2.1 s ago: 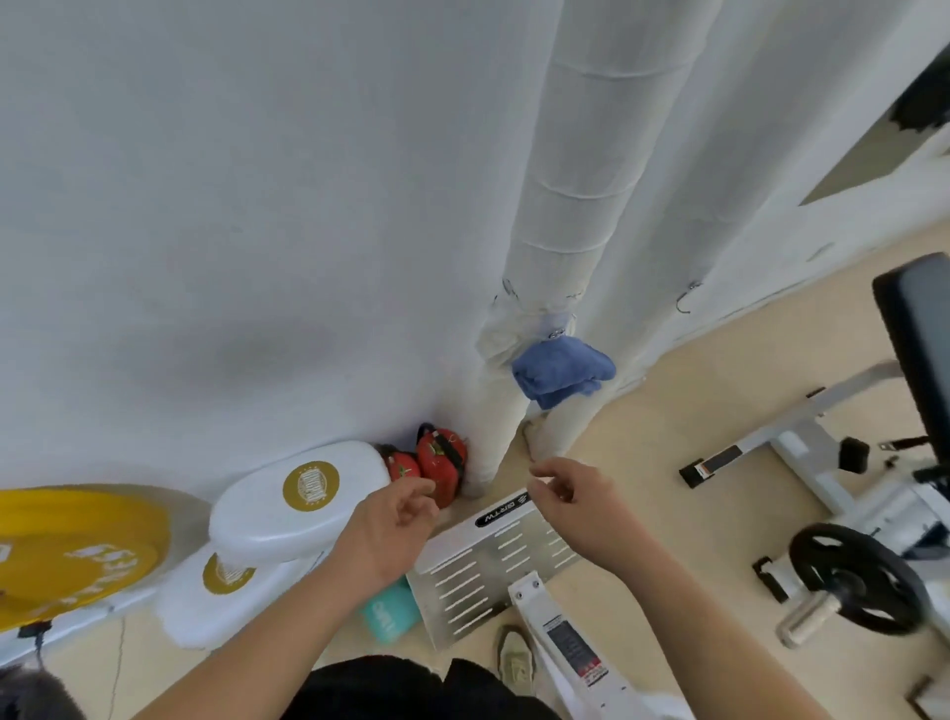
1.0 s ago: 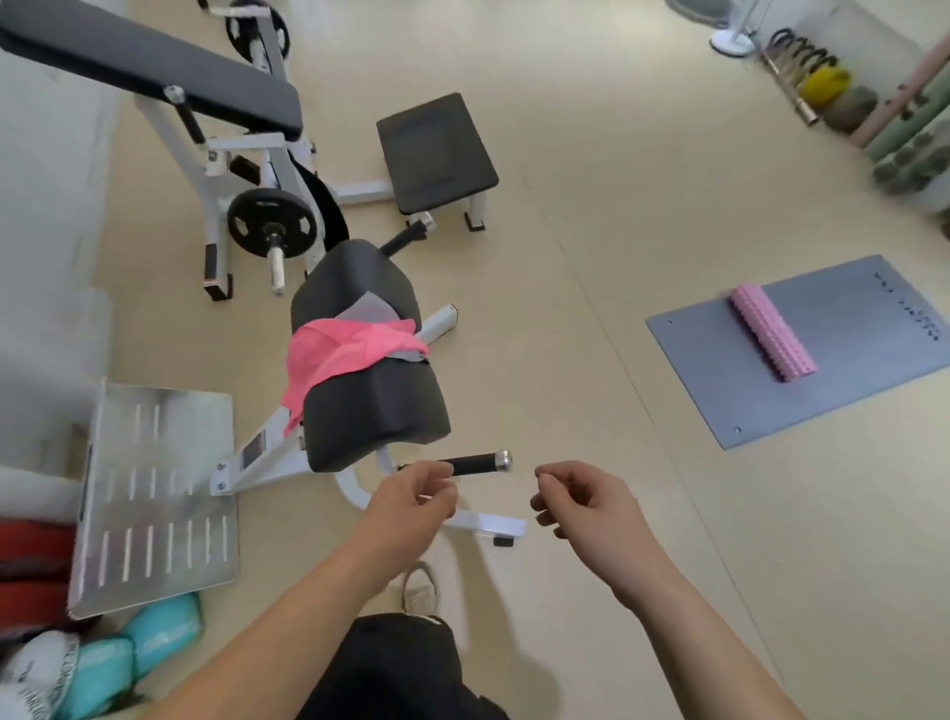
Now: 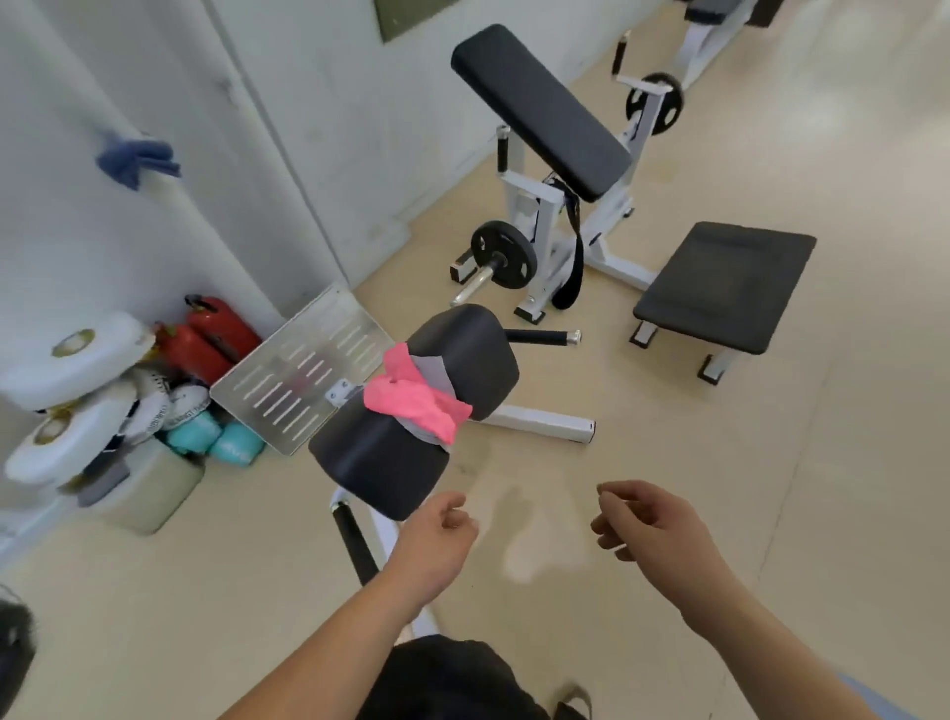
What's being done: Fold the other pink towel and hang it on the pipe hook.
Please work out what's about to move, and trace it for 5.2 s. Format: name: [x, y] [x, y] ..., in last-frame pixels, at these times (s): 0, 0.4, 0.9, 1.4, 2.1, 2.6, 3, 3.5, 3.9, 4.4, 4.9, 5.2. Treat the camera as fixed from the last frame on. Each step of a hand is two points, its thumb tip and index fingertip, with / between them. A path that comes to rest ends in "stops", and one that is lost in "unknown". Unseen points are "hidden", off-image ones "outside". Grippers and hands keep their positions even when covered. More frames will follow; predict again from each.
pink towel: [414, 398] [414, 398] [405, 395] [394, 370] [411, 306] [430, 314] [417, 314] [355, 336] [411, 393] [411, 385] [411, 392] [405, 393]
left hand: [473, 519]/[464, 494] [432, 439]/[429, 429] [422, 388]/[414, 369] [360, 333]/[364, 332] [331, 223]/[347, 227] [367, 290]/[353, 278] [321, 334]/[325, 341] [299, 353]/[284, 353] [337, 450]/[333, 451] [332, 425]/[329, 431] [289, 461]/[288, 466] [252, 467]/[225, 495]
right hand: [606, 501]/[595, 498] [540, 410]/[532, 423] [480, 306]/[476, 317] [377, 323]/[368, 321] [361, 207]/[358, 205] [352, 169]/[341, 159] [364, 162]/[362, 163] [423, 216]/[420, 215] [468, 296]/[472, 298] [460, 289]/[469, 291] [470, 295]/[481, 297] [462, 305]/[472, 306]

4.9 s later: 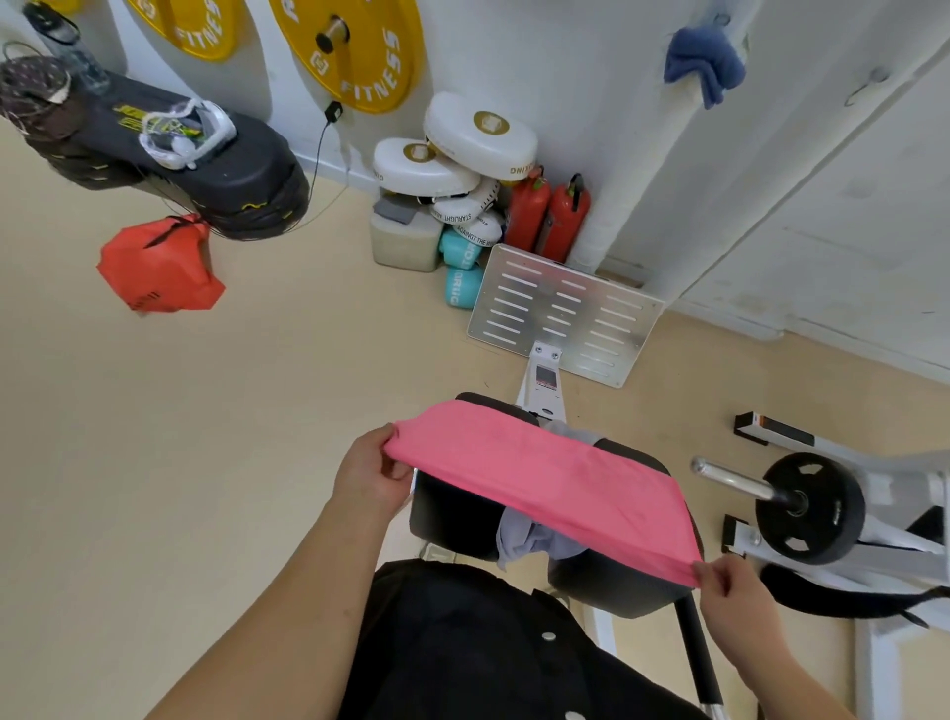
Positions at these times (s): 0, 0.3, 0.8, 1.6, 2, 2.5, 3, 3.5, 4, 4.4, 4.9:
pink towel: [549, 484] [540, 480] [605, 486] [812, 555] [794, 524] [794, 502] [754, 440] [614, 517] [617, 517] [595, 486] [592, 494]
left hand: [406, 435]/[399, 438] [383, 409]/[354, 390] [597, 419]/[593, 435] [813, 502]/[843, 499] [687, 505]/[710, 508] [649, 447]/[656, 439] [628, 384]/[635, 367] [506, 531]/[515, 537] [528, 473]/[530, 486] [525, 416]/[517, 417] [532, 463]/[511, 456]
right hand: [702, 572]/[706, 595] [681, 564]/[685, 585] [700, 523]/[694, 525] [839, 503]/[863, 475] [882, 479]/[894, 475] [938, 497]/[920, 466] [906, 418]/[903, 411] [715, 588]/[712, 590] [709, 531]/[703, 528] [682, 472]/[676, 467] [649, 492]/[667, 507]

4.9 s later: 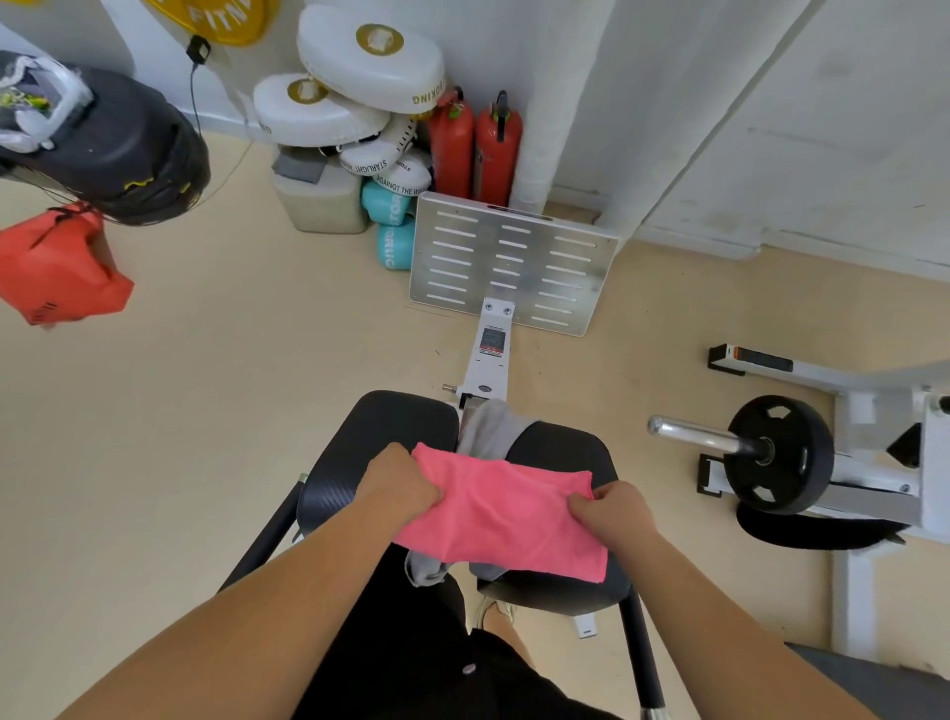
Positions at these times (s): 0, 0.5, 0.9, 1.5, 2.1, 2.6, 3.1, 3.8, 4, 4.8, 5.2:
pink towel: [505, 514] [543, 536] [606, 558] [620, 616] [565, 547] [583, 566] [576, 564] [570, 564] [575, 602] outside outside
left hand: [433, 486]/[411, 478] [501, 525]/[494, 515] [623, 636]/[644, 620] [623, 619]/[584, 574] [546, 534]/[540, 509] [558, 626]/[579, 590] [533, 555]/[526, 546] [543, 547]/[534, 535] [548, 568]/[546, 549] outside outside
right hand: [574, 500]/[591, 519] [582, 534]/[583, 525] [639, 543]/[610, 566] [663, 570]/[634, 559] [613, 545]/[608, 534] [633, 615]/[612, 586] [626, 550]/[633, 588] [613, 552]/[579, 527] [620, 600]/[571, 576] outside outside

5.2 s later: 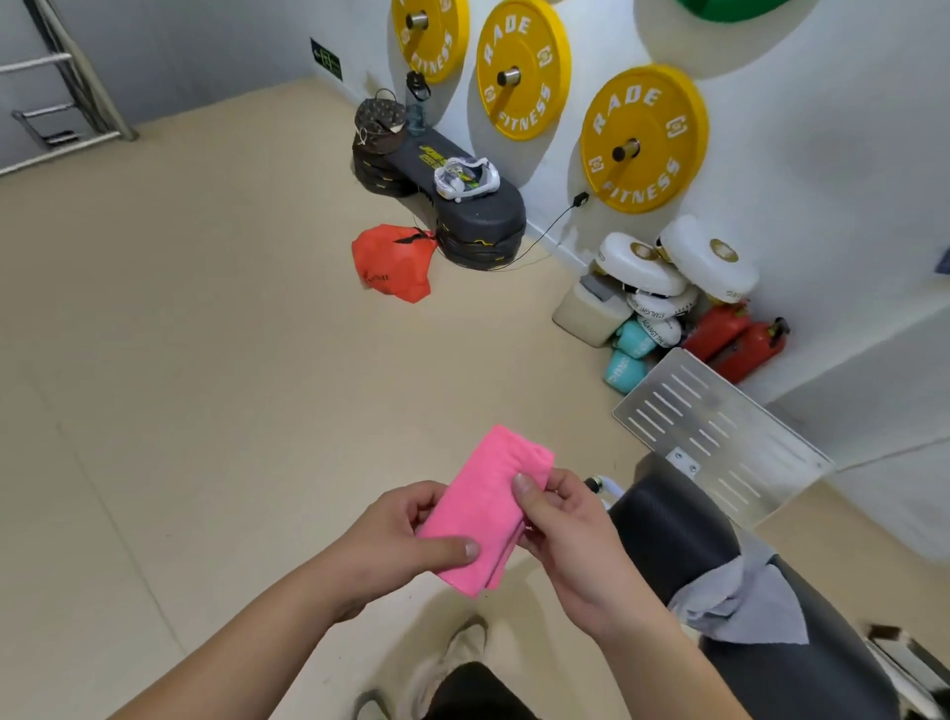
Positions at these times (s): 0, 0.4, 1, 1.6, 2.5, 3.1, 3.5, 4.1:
pink towel: [487, 508] [549, 370] [630, 239] [786, 200] outside outside outside outside
left hand: [472, 553]/[472, 516] [518, 363]/[512, 345] [602, 219]/[608, 222] [769, 179]/[773, 185] outside outside outside outside
right hand: [517, 486]/[513, 488] [581, 388]/[566, 377] [640, 255]/[637, 265] [808, 213]/[793, 227] outside outside outside outside

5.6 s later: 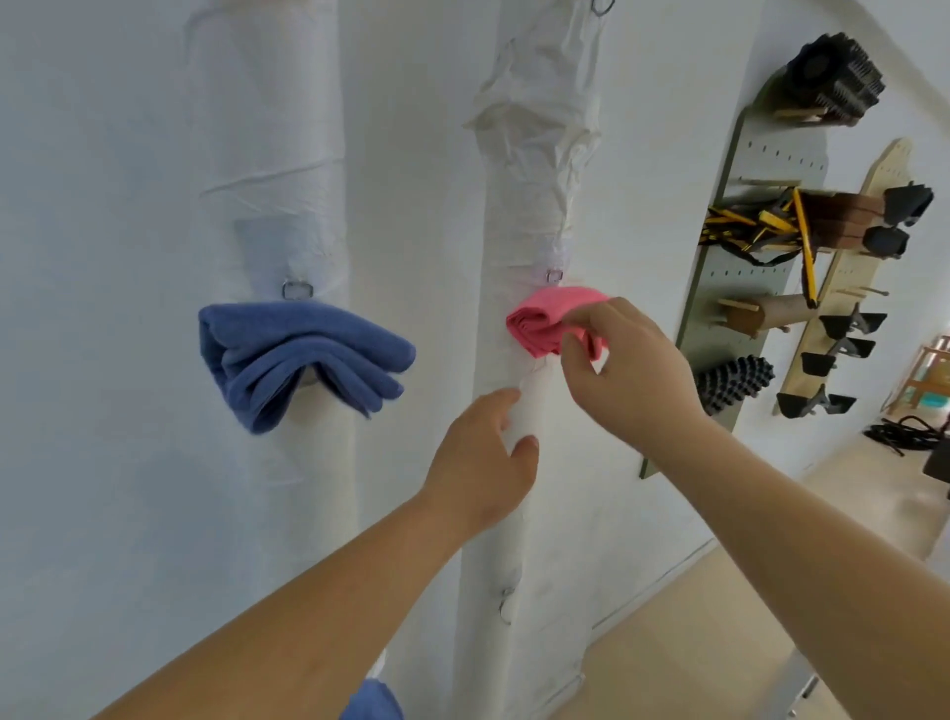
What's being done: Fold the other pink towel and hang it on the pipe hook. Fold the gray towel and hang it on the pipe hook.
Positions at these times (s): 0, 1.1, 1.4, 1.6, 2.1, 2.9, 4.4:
left hand: [531, 433]/[517, 385] outside unknown
right hand: [574, 338]/[564, 325] outside unknown

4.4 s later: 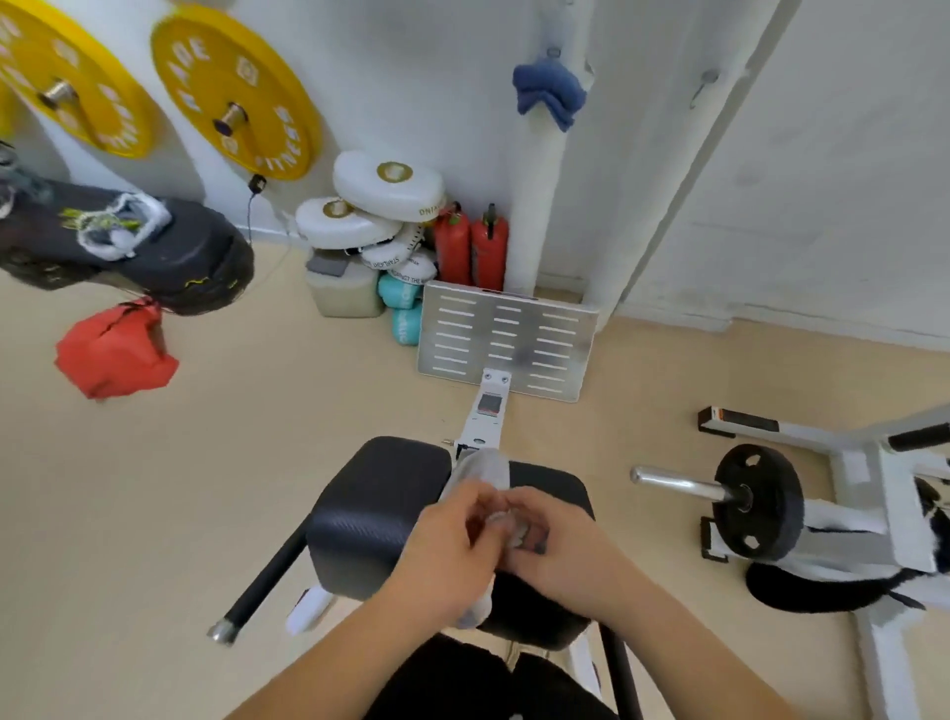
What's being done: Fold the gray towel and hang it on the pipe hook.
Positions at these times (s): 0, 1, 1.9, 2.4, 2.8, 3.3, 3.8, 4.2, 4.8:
gray towel: [487, 512] [501, 412] [507, 405] [433, 554] [433, 631] [455, 556] [452, 558] [455, 574] [455, 547]
left hand: [510, 516]/[511, 508] [405, 431]/[384, 432] [315, 405]/[314, 389] [247, 680]/[270, 692] outside [332, 477]/[331, 494] [378, 444]/[377, 452] [395, 464]/[409, 464] [402, 439]/[405, 410]
right hand: [503, 552]/[485, 523] [595, 368]/[590, 372] [606, 471]/[595, 469] outside outside [532, 529]/[523, 540] [516, 454]/[511, 463] [475, 468]/[480, 459] [408, 432]/[415, 425]

